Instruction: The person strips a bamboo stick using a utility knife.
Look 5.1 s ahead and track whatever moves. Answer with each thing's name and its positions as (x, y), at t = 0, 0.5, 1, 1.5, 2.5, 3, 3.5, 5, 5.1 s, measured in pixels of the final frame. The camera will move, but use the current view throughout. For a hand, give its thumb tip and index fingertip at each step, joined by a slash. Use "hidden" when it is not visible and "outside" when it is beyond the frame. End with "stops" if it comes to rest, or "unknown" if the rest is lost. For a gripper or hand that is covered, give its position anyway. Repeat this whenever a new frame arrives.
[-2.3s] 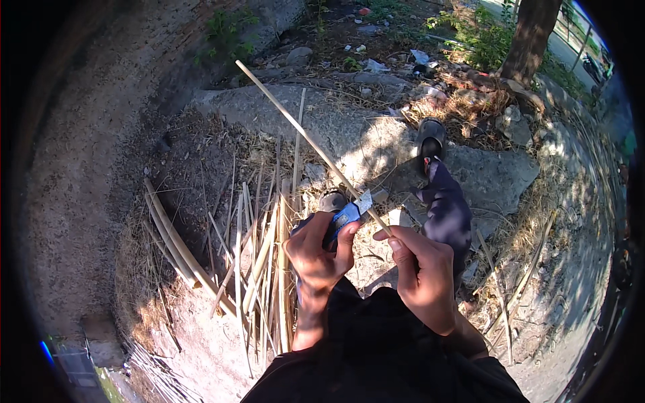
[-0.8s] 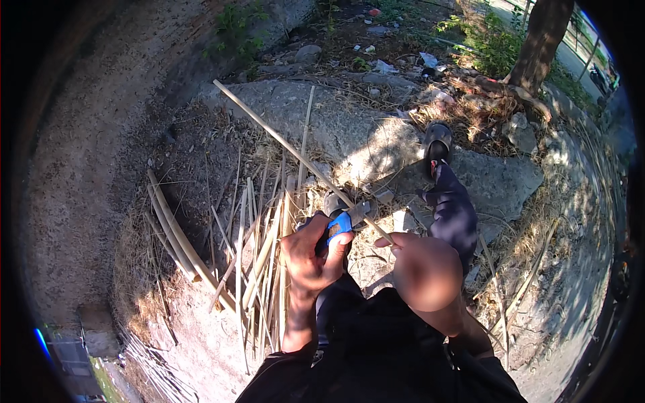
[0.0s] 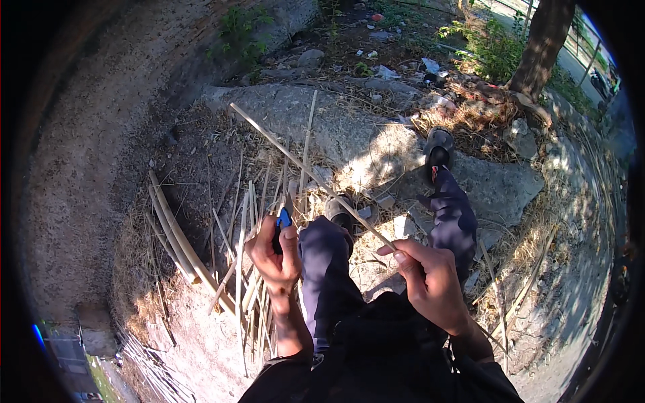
thin bamboo stick: (358, 218) (361, 222) (363, 224) (356, 236) (360, 242) (384, 260) (392, 133) (432, 97) (422, 98)
blue utility knife: (283, 222) (334, 231) (339, 233) (294, 206) (284, 193) (192, 182) (279, 118) (250, 141) (269, 141)
left hand: (287, 221)/(284, 241) (341, 235)/(330, 236) (345, 236)/(333, 237) (303, 213)/(299, 230) (284, 194)/(279, 212) (195, 177)/(203, 197) (287, 106)/(302, 118) (271, 129)/(262, 144) (288, 138)/(280, 147)
right hand: (400, 256)/(387, 251) (395, 251)/(386, 243) (393, 248)/(384, 240) (392, 260)/(380, 255) (401, 276)/(391, 271) (422, 287)/(412, 283) (418, 145)/(410, 139) (452, 124)/(445, 118) (444, 120)/(439, 114)

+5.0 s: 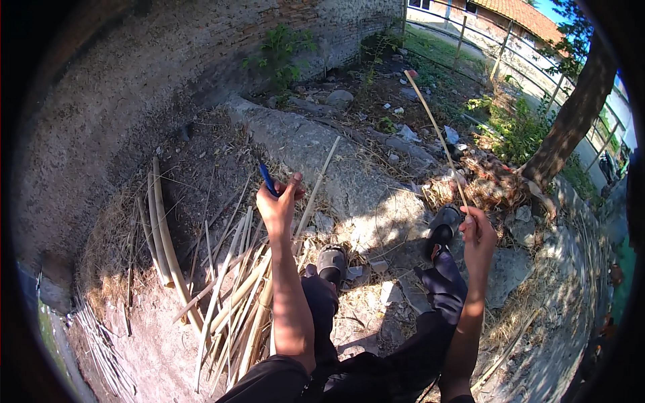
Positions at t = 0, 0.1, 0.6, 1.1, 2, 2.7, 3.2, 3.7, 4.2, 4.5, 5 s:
thin bamboo stick: (459, 186) (450, 187) (479, 134) (419, 147) (401, 171) (411, 178) (407, 187) (408, 187) (409, 188) (410, 189) (420, 196)
blue utility knife: (269, 181) (288, 185) (376, 186) (371, 175) (391, 196) (398, 197) (386, 193) (394, 201) (396, 204) (397, 205) (406, 209)
left hand: (294, 176)/(280, 188) (307, 188)/(296, 194) (394, 196)/(385, 195) (377, 181)/(382, 193) (401, 200)/(393, 194) (399, 195)/(390, 189) (392, 195)/(381, 194) (400, 207)/(389, 204) (405, 209)/(393, 203) (405, 210)/(393, 203) (411, 213)/(399, 207)
right hand: (470, 217)/(465, 209) (464, 213)/(461, 206) (475, 165)/(474, 154) (437, 174)/(432, 164) (423, 201)/(412, 194) (431, 221)/(427, 208) (429, 217)/(425, 201) (426, 216)/(421, 206) (427, 215)/(418, 207) (431, 218)/(422, 209) (438, 230)/(432, 219)

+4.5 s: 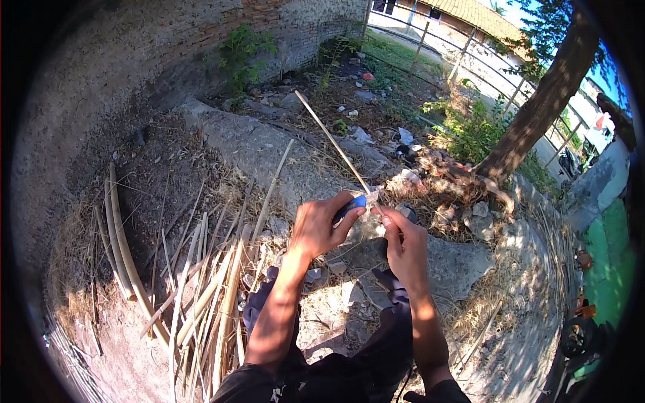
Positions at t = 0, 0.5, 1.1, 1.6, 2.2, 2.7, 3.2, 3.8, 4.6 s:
thin bamboo stick: (367, 189) (377, 197) (396, 256) (372, 191) (375, 213) (392, 238) (403, 276) (396, 200) (379, 199)
blue utility knife: (354, 206) (363, 210) (279, 172) (357, 202) (332, 184) (347, 194) (294, 168) (346, 187) (353, 196)
left hand: (362, 210)/(350, 204) (368, 214)/(355, 208) (287, 170)/(281, 185) (365, 207)/(351, 211) (343, 187)/(328, 194) (355, 194)/(343, 192) (310, 167)/(302, 177) (351, 186)/(344, 200) (361, 197)/(351, 206)
right hand: (388, 217)/(379, 209) (396, 229)/(389, 219) (418, 287)/(409, 278) (397, 224)/(389, 219) (394, 239)/(385, 232) (410, 264)/(402, 256) (422, 307)/(413, 300) (416, 221)/(405, 217) (400, 224)/(396, 212)

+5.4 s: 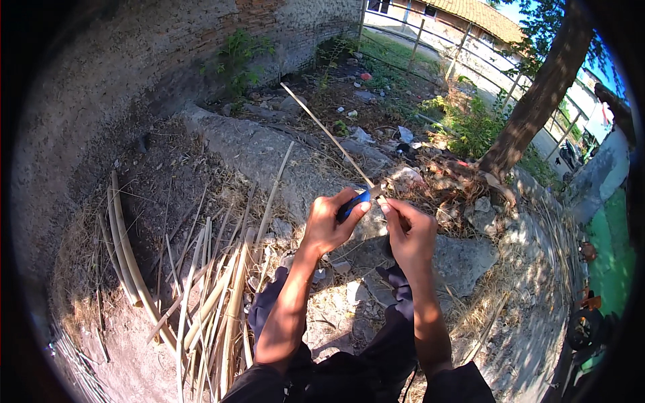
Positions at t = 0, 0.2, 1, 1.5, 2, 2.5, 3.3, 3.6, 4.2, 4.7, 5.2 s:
thin bamboo stick: (370, 184) (370, 184) (387, 197) (395, 203) (385, 227) (405, 266) (378, 194) (376, 193) (383, 199) (381, 260) (432, 268)
blue utility knife: (358, 201) (358, 201) (373, 211) (376, 211) (332, 180) (295, 180) (357, 202) (358, 204) (364, 207) (316, 173) (333, 200)
left hand: (369, 205)/(357, 206) (370, 205)/(356, 204) (384, 216)/(372, 211) (382, 210)/(365, 216) (340, 181)/(326, 192) (304, 174)/(295, 193) (363, 209)/(352, 202) (365, 209)/(354, 205) (367, 207)/(353, 207) (321, 172)/(312, 182) (337, 209)/(328, 221)
right hand: (389, 207)/(389, 204) (387, 209)/(387, 204) (404, 226)/(401, 216) (406, 230)/(405, 220) (398, 253)/(397, 242) (425, 290)/(423, 280) (393, 219)/(391, 210) (390, 217)/(387, 211) (394, 228)/(391, 218) (397, 287)/(394, 277) (442, 295)/(440, 285)

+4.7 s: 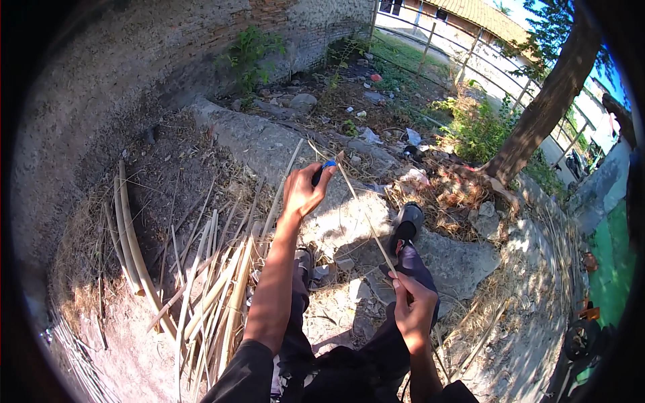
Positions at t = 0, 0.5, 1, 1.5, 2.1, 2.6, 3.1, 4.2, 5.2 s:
thin bamboo stick: (385, 255) (434, 265) (398, 173) (383, 183) (382, 187) (379, 188) (382, 188) (393, 235) (388, 219)
blue utility knife: (326, 168) (340, 196) (347, 176) (355, 184) (363, 196) (362, 195) (363, 193) (317, 165) (289, 167)
left hand: (331, 167)/(321, 177) (344, 204)/(335, 216) (349, 176)/(352, 188) (359, 191)/(348, 193) (369, 202)/(361, 195) (368, 200)/(360, 196) (367, 196)/(360, 191) (323, 167)/(314, 168) (299, 156)/(304, 159)
right hand: (400, 282)/(398, 272) (444, 292)/(442, 282) (410, 202)/(407, 186) (395, 206)/(394, 197) (392, 206)/(394, 200) (393, 208)/(392, 202) (396, 209)/(397, 202) (412, 257)/(411, 248) (404, 235)/(401, 229)

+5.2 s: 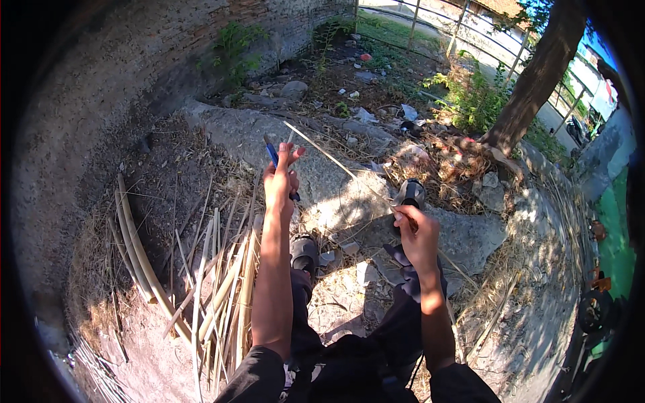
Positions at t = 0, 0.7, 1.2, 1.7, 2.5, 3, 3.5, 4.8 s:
thin bamboo stick: (383, 199) (373, 199) (376, 200) (386, 188) (379, 171) (373, 164) (370, 193) (401, 172)
blue utility knife: (275, 157) (292, 159) (286, 161) (320, 161) (373, 189) (364, 178) (302, 143) (249, 161)
left hand: (283, 145)/(291, 147) (314, 156)/(317, 156) (308, 157)/(311, 155) (325, 163)/(328, 168) (373, 195)/(364, 196) (366, 185)/(358, 180) (300, 148)/(300, 155) (272, 149)/(275, 152)
right hand: (402, 215)/(398, 209) (391, 218)/(390, 210) (398, 212)/(398, 207) (401, 210)/(400, 208) (395, 193)/(389, 190) (391, 183)/(386, 179) (390, 208)/(385, 206) (412, 196)/(409, 192)

